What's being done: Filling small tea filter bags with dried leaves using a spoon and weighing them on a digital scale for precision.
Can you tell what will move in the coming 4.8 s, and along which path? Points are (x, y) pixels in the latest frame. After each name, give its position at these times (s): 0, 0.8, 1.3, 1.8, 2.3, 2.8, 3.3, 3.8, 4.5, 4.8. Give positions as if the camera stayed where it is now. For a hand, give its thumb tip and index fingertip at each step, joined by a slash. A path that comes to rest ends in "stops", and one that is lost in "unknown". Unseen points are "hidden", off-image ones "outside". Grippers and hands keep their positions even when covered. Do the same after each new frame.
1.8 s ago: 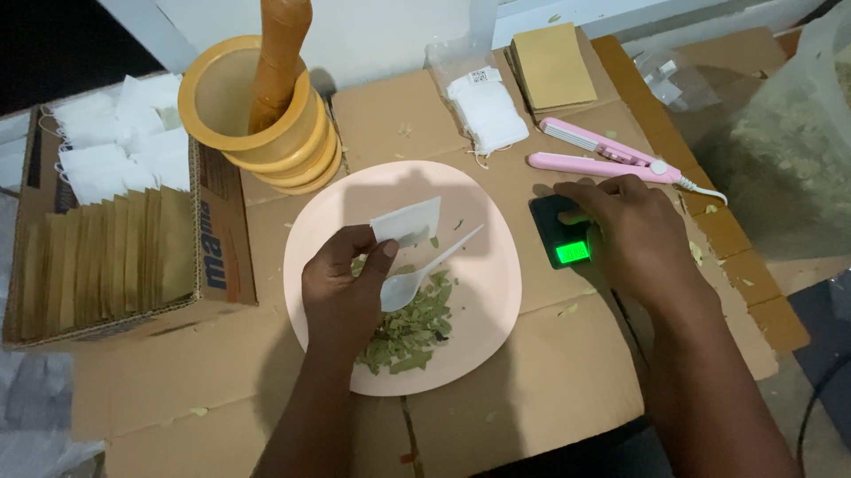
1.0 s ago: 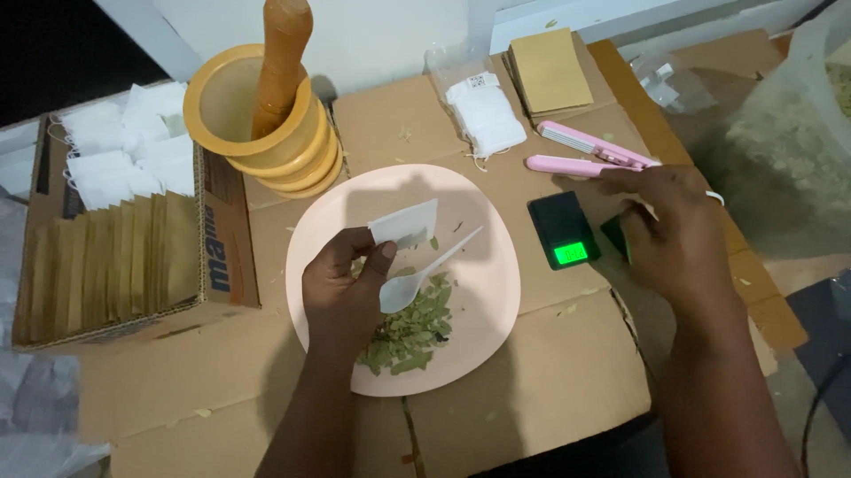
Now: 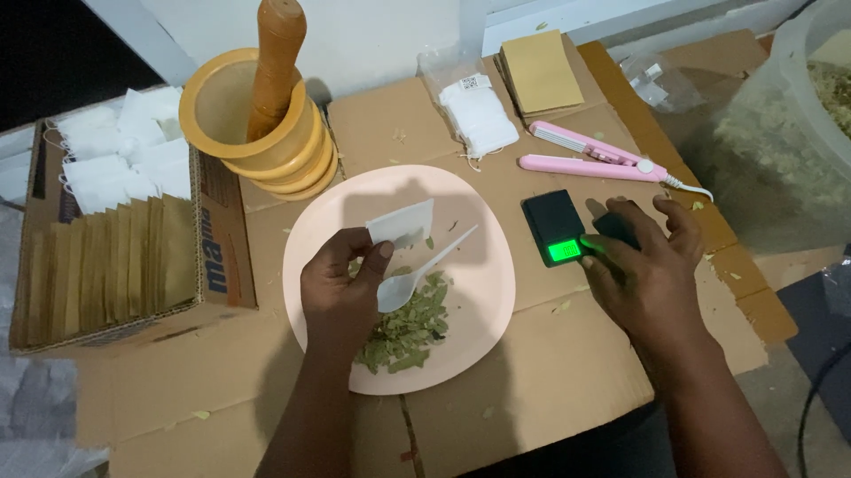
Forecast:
white tea filter bag: (402, 226) (402, 226) (427, 245) (553, 186) (555, 200) stops
left hand: (386, 248)/(380, 246) (387, 248)/(384, 243) (408, 254)/(410, 249) (398, 249)/(400, 240) (398, 249)/(402, 242) (398, 250)/(402, 242) stops
right hand: (588, 259)/(589, 241) (632, 208)/(635, 182) (451, 246)/(435, 208) (574, 175)/(578, 125) (572, 188)/(573, 147) (580, 189)/(579, 152) (613, 170)/(620, 144) stops

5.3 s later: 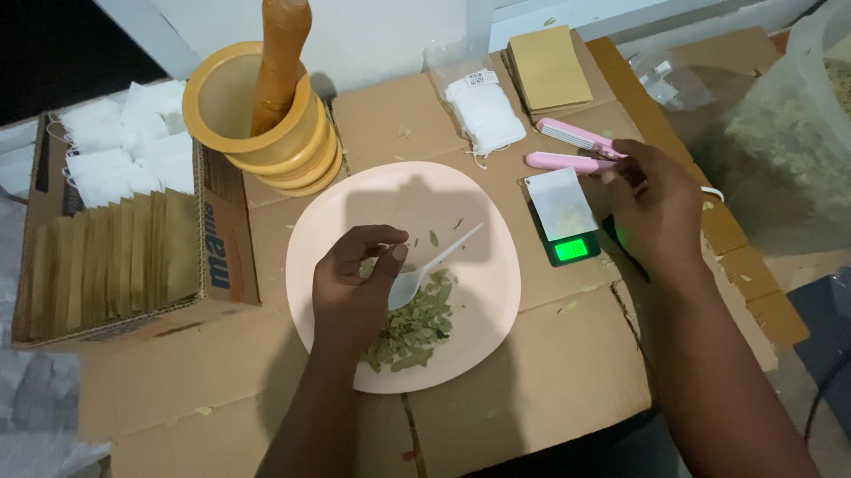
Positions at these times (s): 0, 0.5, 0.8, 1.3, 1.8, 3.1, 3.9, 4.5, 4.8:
white tea filter bag: (561, 203) (559, 207) (561, 209) (495, 177) (348, 241) (325, 253) stops
white plastic spoon: (427, 268) (427, 268) (427, 268) (427, 268) (427, 268) (416, 224) (422, 255) (425, 250) (427, 246)
left hand: (400, 251)/(402, 242) (394, 245)/(398, 236) (391, 245)/(397, 236) (394, 249)/(389, 222) (354, 251)/(348, 241) (296, 265)/(289, 284) stops
right hand: (612, 175)/(613, 146) (550, 166)/(540, 160) (546, 175)/(537, 173) (509, 167)/(507, 163) (352, 221)/(351, 223) (454, 202)/(418, 214) (438, 242)/(413, 249) (444, 234)/(420, 244) (452, 221)/(422, 233)

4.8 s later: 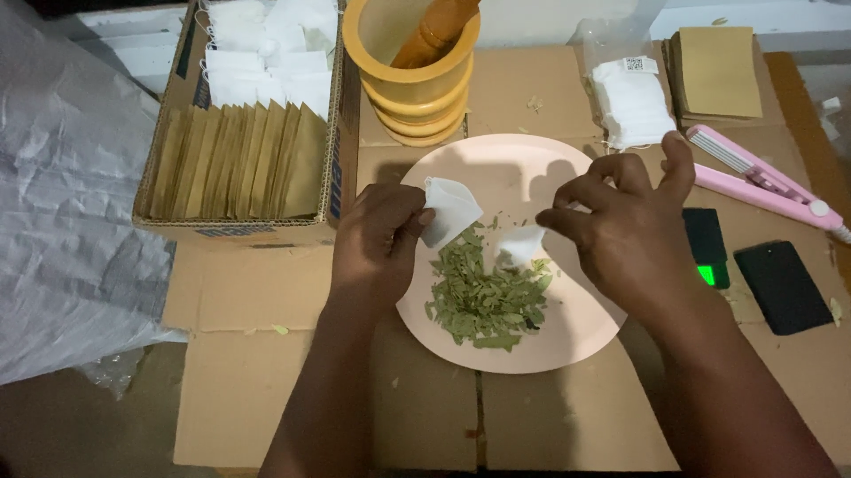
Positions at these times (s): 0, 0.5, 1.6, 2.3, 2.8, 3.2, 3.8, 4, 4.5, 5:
white tea filter bag: (449, 210) (449, 211) (453, 215) (453, 216) (454, 216) (453, 216) (455, 218) (457, 218) (473, 236) (482, 245)
white plastic spoon: (539, 231) (531, 253) (558, 228) (543, 257) (540, 261) (543, 254) (556, 243) (558, 242) (575, 194) (565, 189)
left hand: (420, 213)/(406, 235) (421, 215)/(415, 229) (425, 216)/(419, 231) (428, 218)/(417, 231) (428, 217)/(410, 238) (428, 215)/(414, 236) (427, 213)/(413, 238) (430, 220)/(417, 238) (448, 234)/(452, 231) (460, 243)/(464, 234)
right hand: (579, 212)/(544, 217) (549, 248)/(526, 246) (592, 220)/(560, 220) (568, 255)/(542, 252) (556, 260)/(536, 256) (569, 248)/(541, 252) (579, 226)/(550, 238) (580, 235)/(555, 236) (599, 184)/(586, 181) (592, 185)/(569, 180)

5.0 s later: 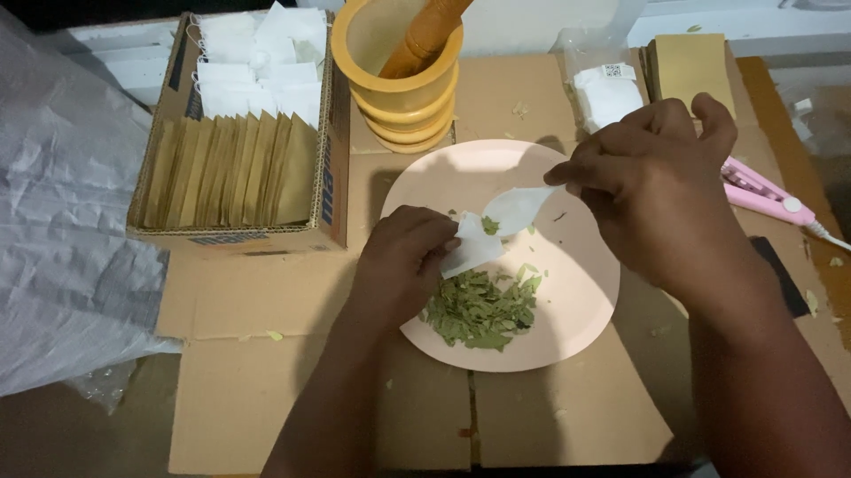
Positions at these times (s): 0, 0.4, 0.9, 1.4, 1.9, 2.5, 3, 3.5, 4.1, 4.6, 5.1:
white tea filter bag: (471, 246) (473, 241) (461, 223) (458, 218) (481, 221) (484, 236) (487, 242) (466, 234) stops
white plastic spoon: (548, 190) (528, 194) (550, 167) (538, 257) (542, 265) stops
left hand: (449, 244)/(453, 235) (448, 240)/(453, 232) (435, 230)/(440, 223) (433, 219)/(419, 246) (460, 231)/(467, 194) (460, 234)/(477, 226) (470, 234)/(479, 225) (450, 229)/(451, 222) stops
right hand: (574, 185)/(551, 181) (593, 179)/(533, 186) (642, 187)/(561, 164) (569, 256)/(541, 247) (525, 215)/(512, 205) (511, 223)/(505, 209) (516, 227)/(506, 215) (674, 222)/(641, 200) (720, 282)/(679, 214) (723, 282)/(679, 211) (681, 290)/(684, 209)

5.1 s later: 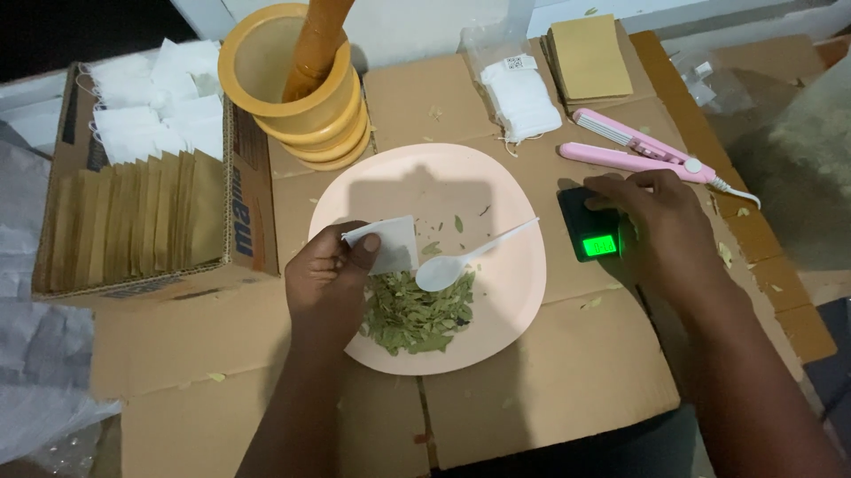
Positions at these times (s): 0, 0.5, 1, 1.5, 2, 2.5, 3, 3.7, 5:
white tea filter bag: (387, 244) (386, 244) (387, 244) (402, 250) (433, 264) (422, 260) (435, 261) (572, 205) (589, 197)
left hand: (374, 239)/(376, 231) (374, 240)/(377, 234) (374, 241)/(378, 233) (387, 247)/(385, 236) (410, 255)/(417, 247) (406, 250)/(405, 238) (414, 258)/(416, 251) (420, 263)/(417, 237) (419, 267)/(422, 247)
right hand: (607, 261)/(593, 185) (669, 230)/(657, 200) (667, 230)/(657, 197) (628, 235)/(612, 210) (467, 266)/(465, 237) (613, 252)/(627, 235) (589, 273)/(583, 259) (580, 208)/(595, 151) (700, 169)/(711, 133)

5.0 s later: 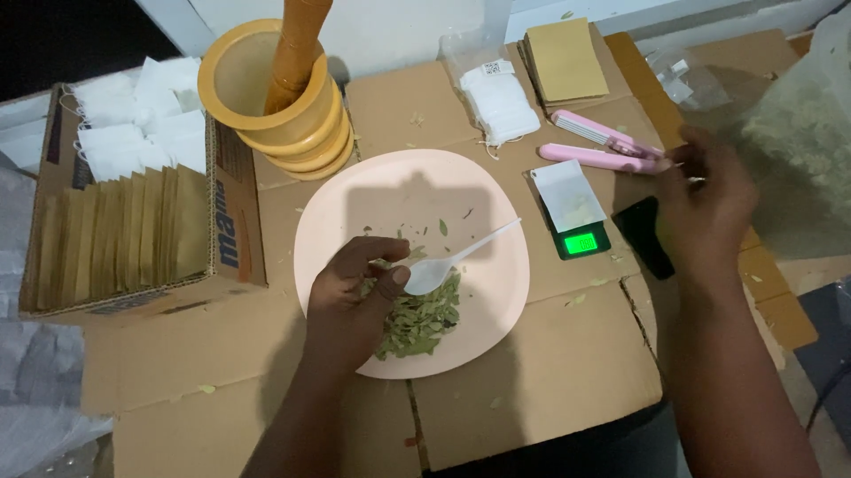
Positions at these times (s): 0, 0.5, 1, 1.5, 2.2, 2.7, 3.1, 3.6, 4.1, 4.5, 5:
white tea filter bag: (568, 195) (568, 195) (568, 195) (568, 195) (568, 195) (568, 195) (568, 195) (566, 202) (555, 173) (367, 247) (342, 238)
left hand: (401, 271)/(403, 251) (402, 268)/(403, 252) (402, 270)/(404, 253) (402, 271)/(404, 252) (402, 271)/(407, 252) (402, 271)/(406, 253) (404, 271)/(404, 254) (400, 266)/(403, 249) (390, 267)/(393, 248) (383, 264)/(345, 205) (336, 242)/(320, 225)
right hand: (672, 165)/(682, 130) (688, 163)/(699, 134) (686, 163)/(698, 133) (688, 163)/(698, 135) (685, 161)/(695, 135) (686, 162)/(699, 134) (681, 166)/(692, 136) (553, 168)/(547, 165) (572, 152)/(576, 160) (385, 217)/(379, 216) (434, 242)/(427, 233)

